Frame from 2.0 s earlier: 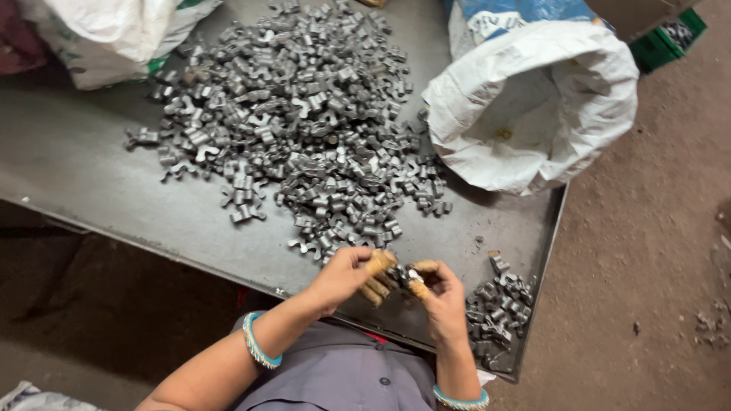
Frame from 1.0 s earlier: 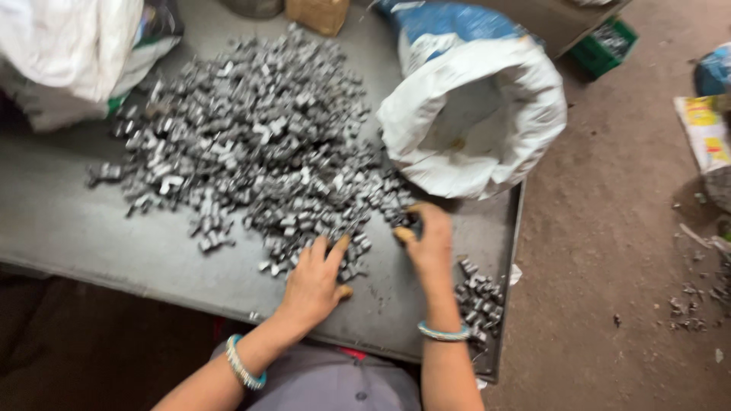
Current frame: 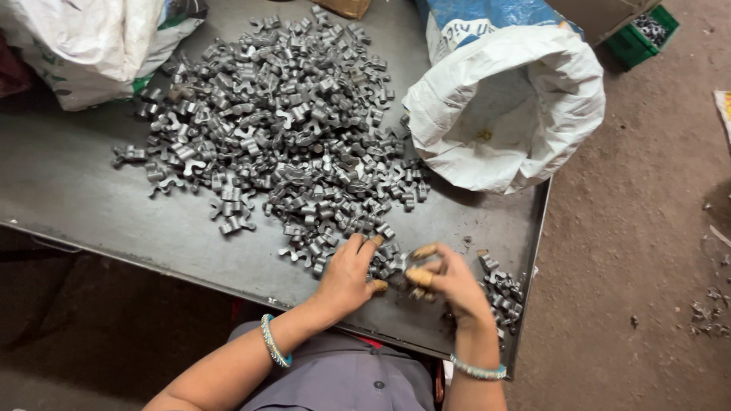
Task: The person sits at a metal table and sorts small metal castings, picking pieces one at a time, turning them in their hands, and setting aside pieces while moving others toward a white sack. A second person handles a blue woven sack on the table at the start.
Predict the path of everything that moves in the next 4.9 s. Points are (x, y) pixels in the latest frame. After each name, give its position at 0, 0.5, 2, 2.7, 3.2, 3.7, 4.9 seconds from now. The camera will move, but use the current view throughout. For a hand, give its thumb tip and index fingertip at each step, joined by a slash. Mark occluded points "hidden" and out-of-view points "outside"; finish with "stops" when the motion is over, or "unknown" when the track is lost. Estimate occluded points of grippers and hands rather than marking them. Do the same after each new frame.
small metal casting: hidden hidden hidden (394, 247) (401, 247) (404, 258) hidden
left hand: (382, 286)/(379, 240) (380, 289)/(373, 253) (388, 269)/(383, 239) (370, 250)/(362, 228) (359, 236)/(374, 238) (381, 254)/(385, 257) (390, 280)/(384, 247)
right hand: (420, 264)/(422, 248) (388, 239)/(399, 219) (419, 248)/(431, 231) (425, 234)/(441, 208) (412, 252)/(420, 236) (421, 266)/(421, 259) (424, 249)/(440, 237)

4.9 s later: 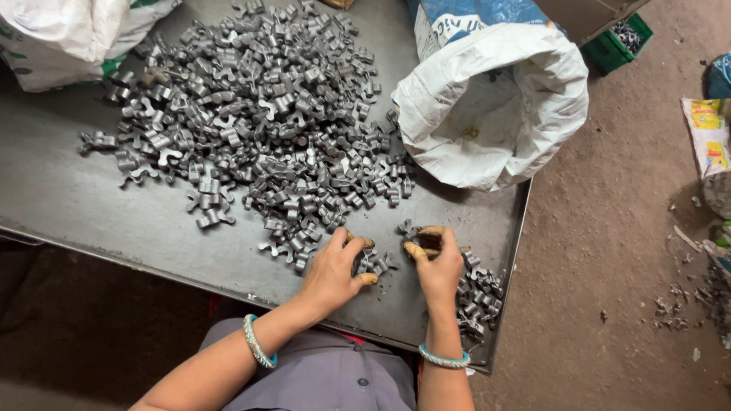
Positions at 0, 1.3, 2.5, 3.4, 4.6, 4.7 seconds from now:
small metal casting: hidden (365, 262) (365, 262) (383, 297) hidden hidden
left hand: (373, 276)/(368, 243) outside (298, 275)/(281, 201) (354, 282)/(348, 233) (369, 273)/(373, 266) (368, 275)/(371, 267)
right hand: (408, 246)/(424, 234) (378, 280)/(379, 264) (404, 271)/(409, 260) (401, 283)/(399, 264) (403, 284)/(393, 273) (402, 284)/(392, 273)

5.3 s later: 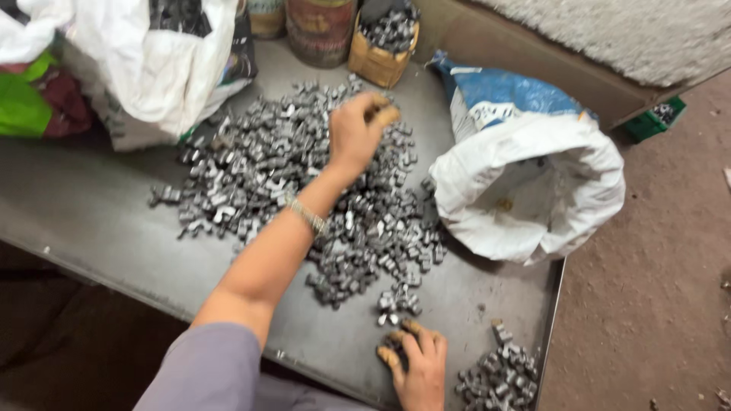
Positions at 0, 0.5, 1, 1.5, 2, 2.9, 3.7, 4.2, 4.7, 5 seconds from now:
small metal casting: hidden hidden hidden hidden hidden hidden hidden hidden (408, 281) (425, 296)
left hand: (396, 113)/(388, 106) (389, 12)/outside (377, 236)/(379, 217) (349, 309)/(354, 282) (344, 307)/(338, 270) (391, 326)/(381, 304) (420, 298)/(424, 285) (396, 296)/(395, 275) (383, 287)/(386, 261) (411, 297)/(413, 268)
right hand: (381, 351)/(393, 336) (392, 352)/(393, 348) (409, 346)/(438, 326) (430, 346)/(429, 327) (389, 315)/(392, 292) (466, 288)/(472, 282) (444, 310)/(440, 300) (436, 298)/(438, 281) (414, 290)/(426, 277) (435, 301)/(434, 288)

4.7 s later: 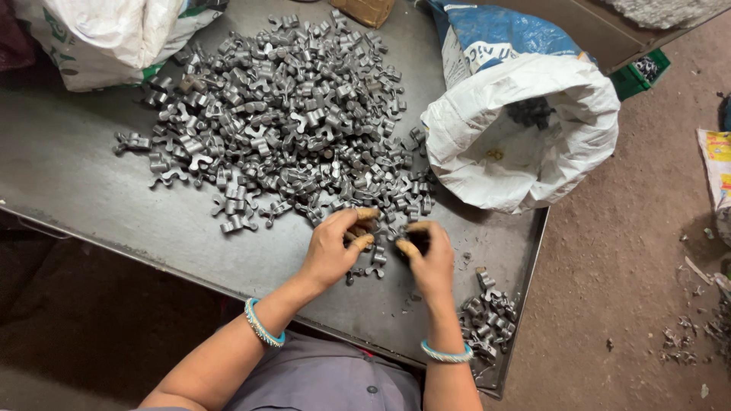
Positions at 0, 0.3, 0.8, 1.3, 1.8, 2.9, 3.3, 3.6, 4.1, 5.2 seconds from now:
small metal casting: (395, 234) (412, 247) hidden hidden hidden hidden hidden hidden hidden hidden
small metal casting: hidden hidden (413, 214) (414, 248) hidden hidden hidden hidden hidden hidden
left hand: (371, 239)/(374, 213) (398, 248)/(401, 220) (347, 283)/(350, 234) (357, 278)/(350, 241) (364, 277)/(355, 242) (387, 248)/(388, 248) (370, 221)/(370, 220) (357, 217)/(353, 207) (380, 250)/(383, 209) (384, 236)/(390, 205)
right hand: (400, 243)/(412, 230) (422, 252)/(421, 241) (402, 222)/(423, 201) (424, 250)/(429, 242) (397, 231)/(402, 208) (421, 256)/(418, 245) (419, 249)/(418, 244) (393, 252)/(407, 228) (398, 266)/(411, 245) (409, 252)/(414, 235)

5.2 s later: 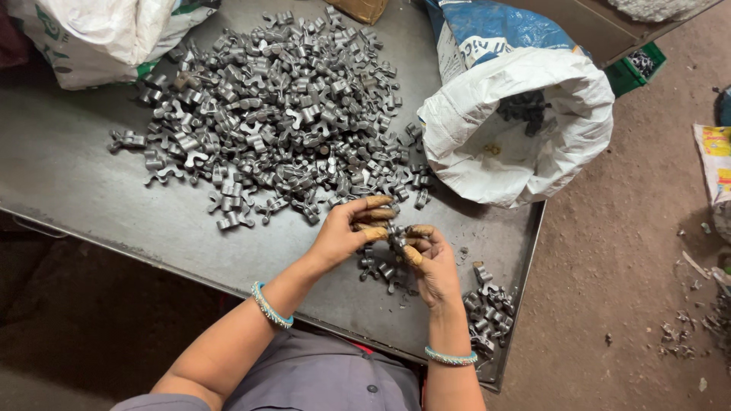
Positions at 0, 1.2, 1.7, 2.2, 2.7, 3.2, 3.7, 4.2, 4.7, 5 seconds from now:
small metal casting: hidden hidden (378, 263) (384, 245) (402, 253) hidden hidden hidden hidden hidden
small metal casting: hidden hidden hidden hidden (383, 232) (383, 232) (413, 253) hidden hidden hidden
left hand: (381, 232)/(387, 201) (387, 268)/(390, 241) (370, 254)/(361, 231) (359, 259)/(363, 216) (385, 255)/(385, 244) (366, 226)/(364, 214) (379, 244)/(383, 223) (368, 237)/(371, 216) (381, 255)/(384, 235) (385, 252)/(381, 240)
right hand: (406, 248)/(411, 231) (426, 256)/(430, 242) (426, 239)/(428, 233) (383, 258)/(396, 238) (412, 258)/(413, 248) (376, 252)/(406, 234) (419, 263)/(427, 246) (431, 229)/(451, 202) (415, 248)/(420, 235) (409, 249)/(406, 240)

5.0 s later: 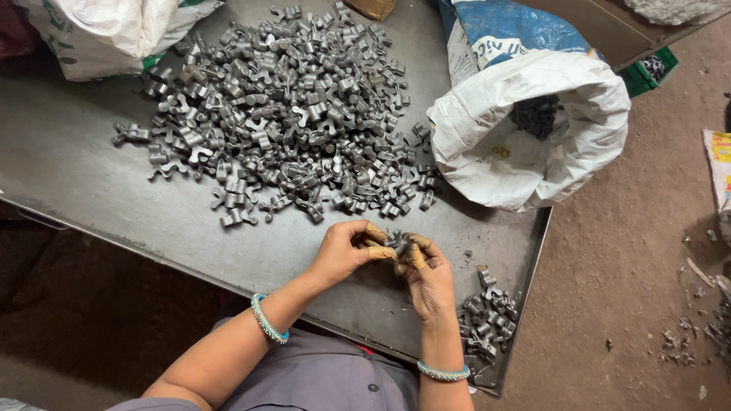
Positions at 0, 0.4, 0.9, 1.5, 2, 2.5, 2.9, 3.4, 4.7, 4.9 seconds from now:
small metal casting: hidden hidden hidden hidden (404, 206) (406, 247) (463, 203) hidden hidden hidden
left hand: (389, 252)/(385, 240) (358, 227)/(354, 177) (360, 245)/(362, 205) (359, 243)/(361, 207) (359, 241)/(360, 206) (361, 241)/(361, 207) (358, 240)/(359, 206) (353, 239)/(348, 210) (360, 246)/(353, 208) (360, 244)/(360, 210)
right hand: (412, 250)/(410, 240) (424, 215)/(438, 190) (397, 271)/(404, 256) (406, 264)/(411, 254) (402, 213)/(414, 196) (409, 258)/(420, 246) (443, 216)/(444, 205) (376, 231)/(386, 213) (385, 238)/(399, 212) (384, 237)/(380, 219)

